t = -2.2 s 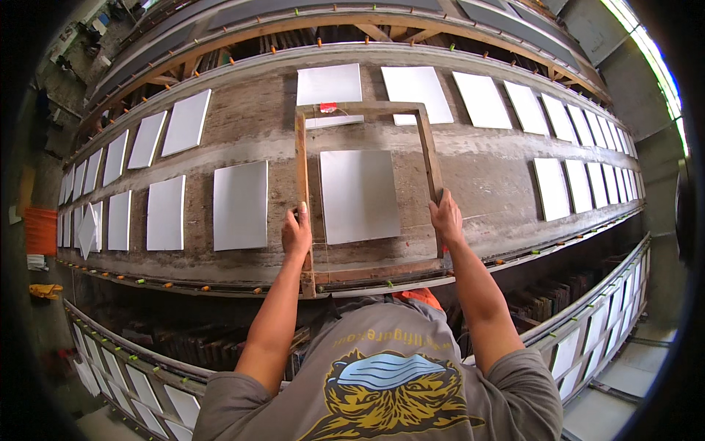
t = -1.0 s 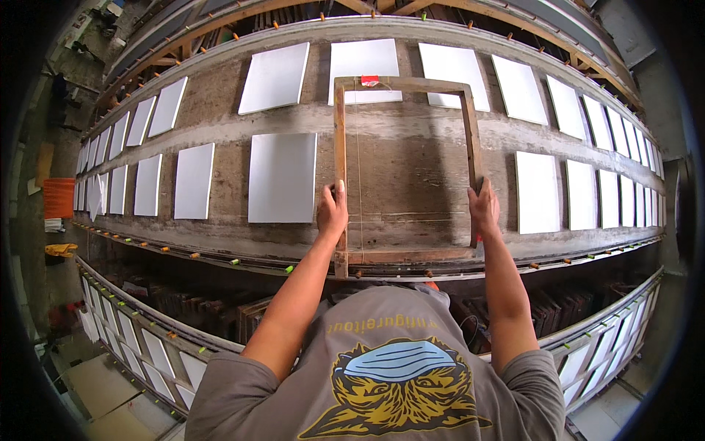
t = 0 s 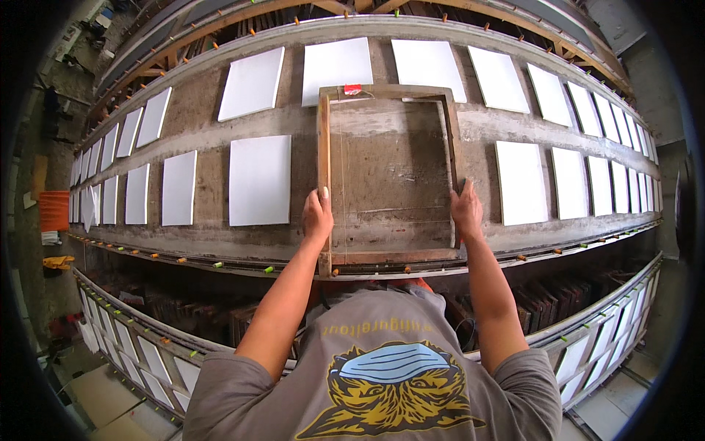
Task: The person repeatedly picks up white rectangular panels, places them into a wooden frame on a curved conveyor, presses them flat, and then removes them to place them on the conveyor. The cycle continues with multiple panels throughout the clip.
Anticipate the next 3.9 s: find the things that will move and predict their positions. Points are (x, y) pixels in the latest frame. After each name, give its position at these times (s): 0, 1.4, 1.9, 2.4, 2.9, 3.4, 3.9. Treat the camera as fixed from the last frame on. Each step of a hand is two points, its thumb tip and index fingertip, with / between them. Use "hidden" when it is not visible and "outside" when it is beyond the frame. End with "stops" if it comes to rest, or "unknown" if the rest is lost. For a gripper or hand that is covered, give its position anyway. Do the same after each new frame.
left hand: (325, 192)/(321, 192) (343, 214)/(328, 191) (341, 214)/(324, 190) (252, 183)/(252, 179) (179, 173)/(183, 173) (134, 160)/(144, 164) (134, 149)/(140, 152)
right hand: (453, 192)/(466, 181) (461, 211)/(477, 193) (454, 209)/(472, 193) (286, 182)/(292, 159) (189, 170)/(193, 152) (173, 133)/(184, 131) (173, 127)/(181, 129)

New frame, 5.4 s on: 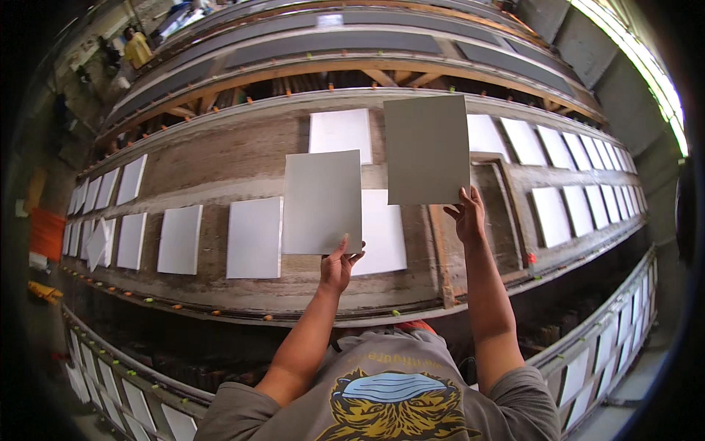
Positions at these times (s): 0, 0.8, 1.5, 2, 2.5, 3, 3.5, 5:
white rectangular panel: (427, 150) (505, 194) (484, 199) (471, 208) (470, 218) stops
white rectangular panel: (323, 203) (359, 210) (365, 210) stops
left hand: (344, 239)/(347, 232) (388, 242)/(386, 257) (452, 203)/(441, 210) (432, 230)/(418, 216) (434, 233)/(421, 215) (434, 238)/(421, 216) (433, 241)/(421, 216) (431, 243)/(420, 218)
right hand: (463, 187)/(460, 181) (539, 203)/(529, 202) (492, 197)/(499, 182) (480, 207)/(484, 194) (476, 218)/(481, 205) (476, 222)/(481, 209) unknown

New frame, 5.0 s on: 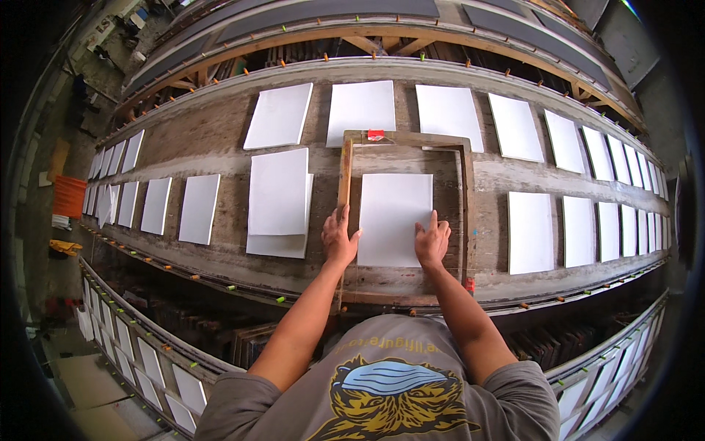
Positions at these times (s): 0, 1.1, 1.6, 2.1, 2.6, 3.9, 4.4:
left hand: (359, 233)/(345, 205) (400, 235)/(392, 213) (400, 228)/(385, 206) (410, 234)/(382, 206) (408, 235)/(387, 210) (405, 234)/(390, 210) (411, 243)/(393, 215)
right hand: (419, 226)/(437, 211) (399, 210)/(412, 184) (401, 228)/(406, 205) (382, 197)/(382, 173) (404, 182)/(418, 161) (401, 240)/(412, 216) unknown

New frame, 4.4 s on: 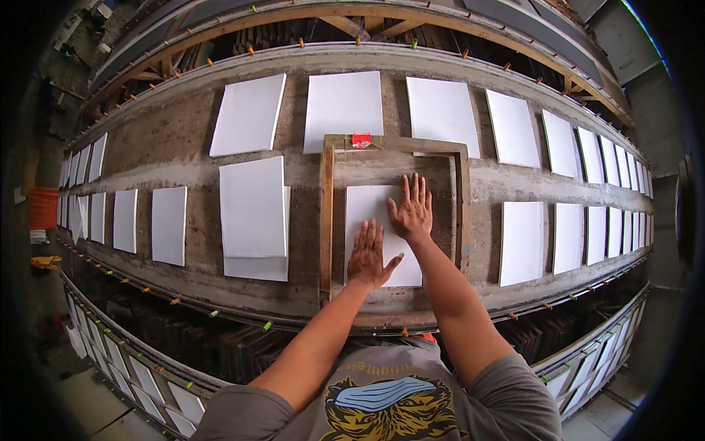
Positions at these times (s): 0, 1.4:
left hand: (401, 257)/(379, 226) (501, 242)/(489, 242)

